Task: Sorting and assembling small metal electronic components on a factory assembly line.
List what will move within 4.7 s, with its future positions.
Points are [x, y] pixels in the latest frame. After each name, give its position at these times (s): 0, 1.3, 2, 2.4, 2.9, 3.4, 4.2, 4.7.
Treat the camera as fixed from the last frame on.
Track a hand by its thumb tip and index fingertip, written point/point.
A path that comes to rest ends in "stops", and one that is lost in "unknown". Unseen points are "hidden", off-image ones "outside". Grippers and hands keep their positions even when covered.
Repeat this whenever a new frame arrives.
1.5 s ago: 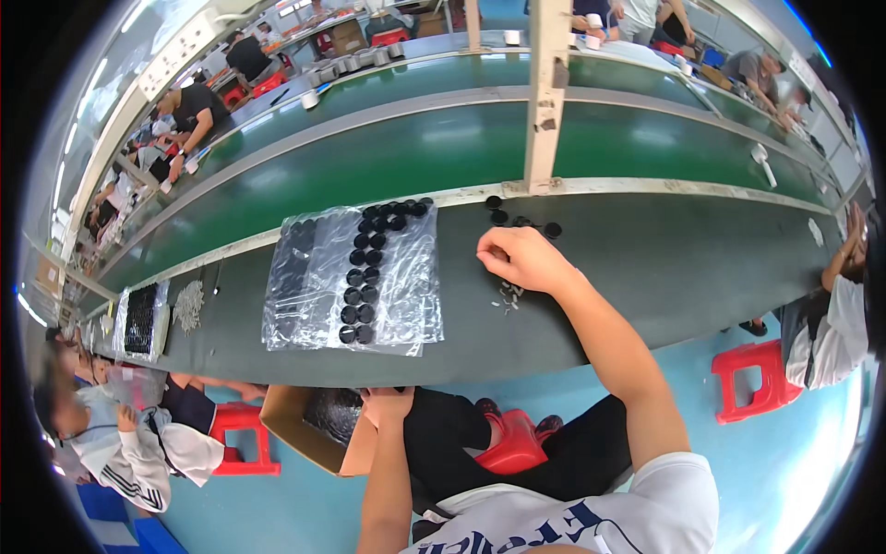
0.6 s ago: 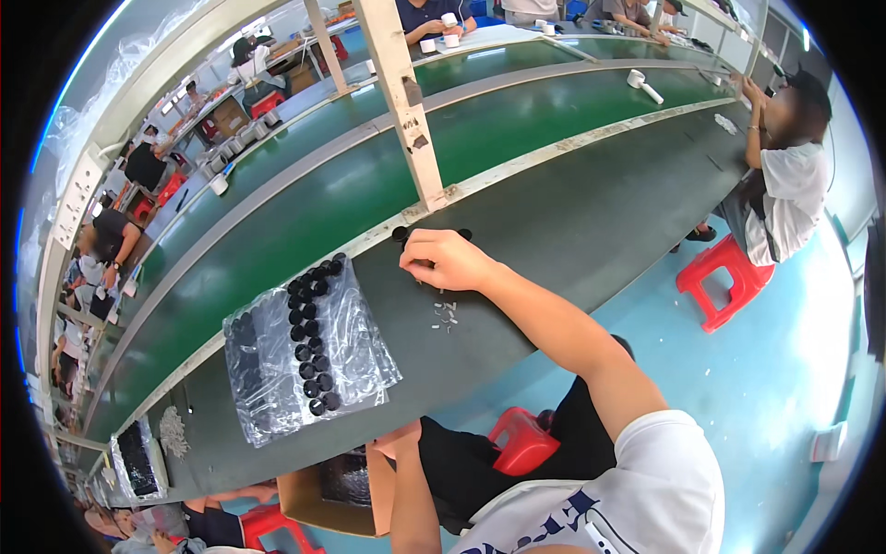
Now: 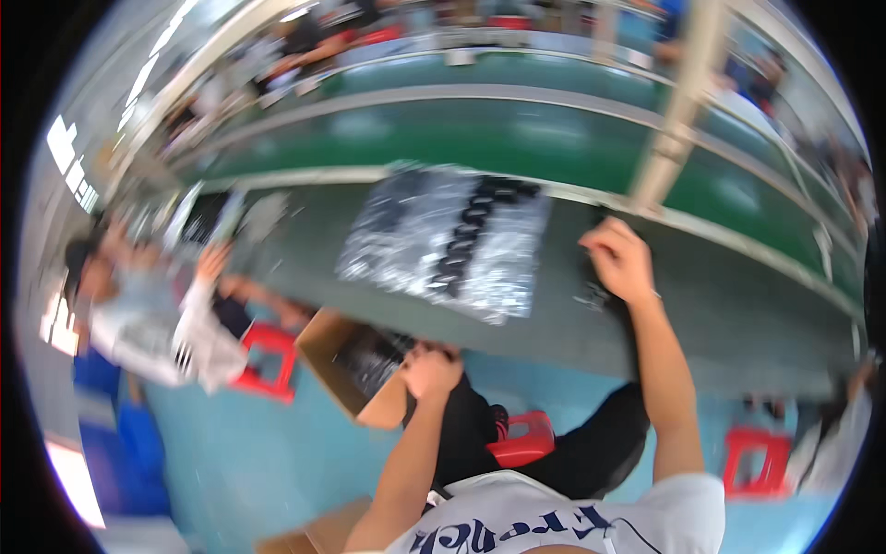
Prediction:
left hand: [455, 357]/[437, 348] [483, 349]/[464, 330] [482, 348]/[465, 337] [485, 348]/[467, 333] [480, 346]/[454, 327] [481, 345]/[455, 329] [476, 346]/[451, 332] [486, 343]/[467, 323]
right hand: [598, 245]/[590, 243] [613, 240]/[609, 238] [614, 239]/[609, 223] [618, 242]/[614, 225] [608, 246]/[604, 232] [607, 246]/[603, 229] [592, 252]/[588, 237] [613, 244]/[610, 232]

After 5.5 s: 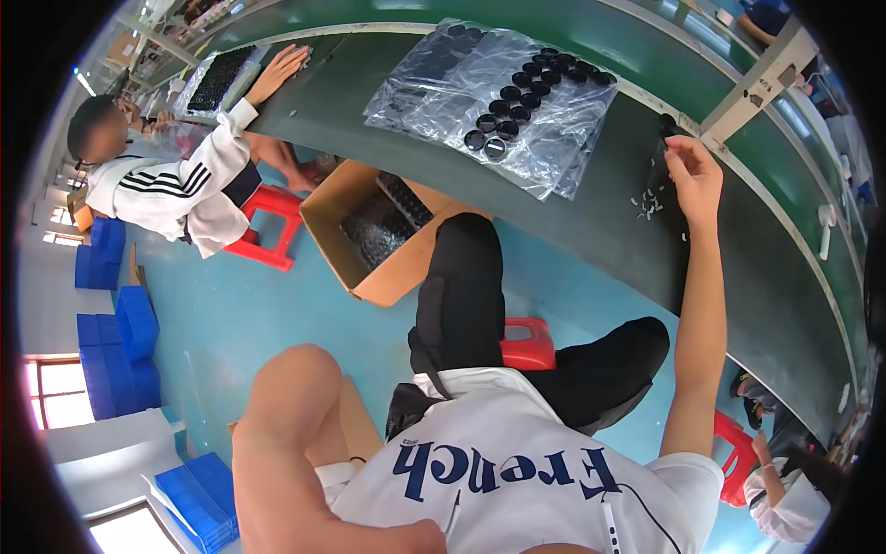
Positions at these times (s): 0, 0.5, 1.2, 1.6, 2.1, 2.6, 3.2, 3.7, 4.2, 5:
left hand: outside outside outside [521, 259]/[529, 248] [466, 246]/[472, 241] [478, 215]/[479, 192] [491, 217]/[472, 195] [513, 222]/[497, 203] [513, 214]/[494, 194] [505, 227]/[489, 203]
right hand: [670, 151]/[668, 139] [665, 145]/[664, 135] [674, 150]/[673, 139] [674, 153]/[674, 141] [659, 150]/[659, 139] [649, 140]/[652, 127] [662, 154]/[664, 142] [682, 168]/[682, 159] [680, 159]/[680, 148] [681, 156]/[680, 145]

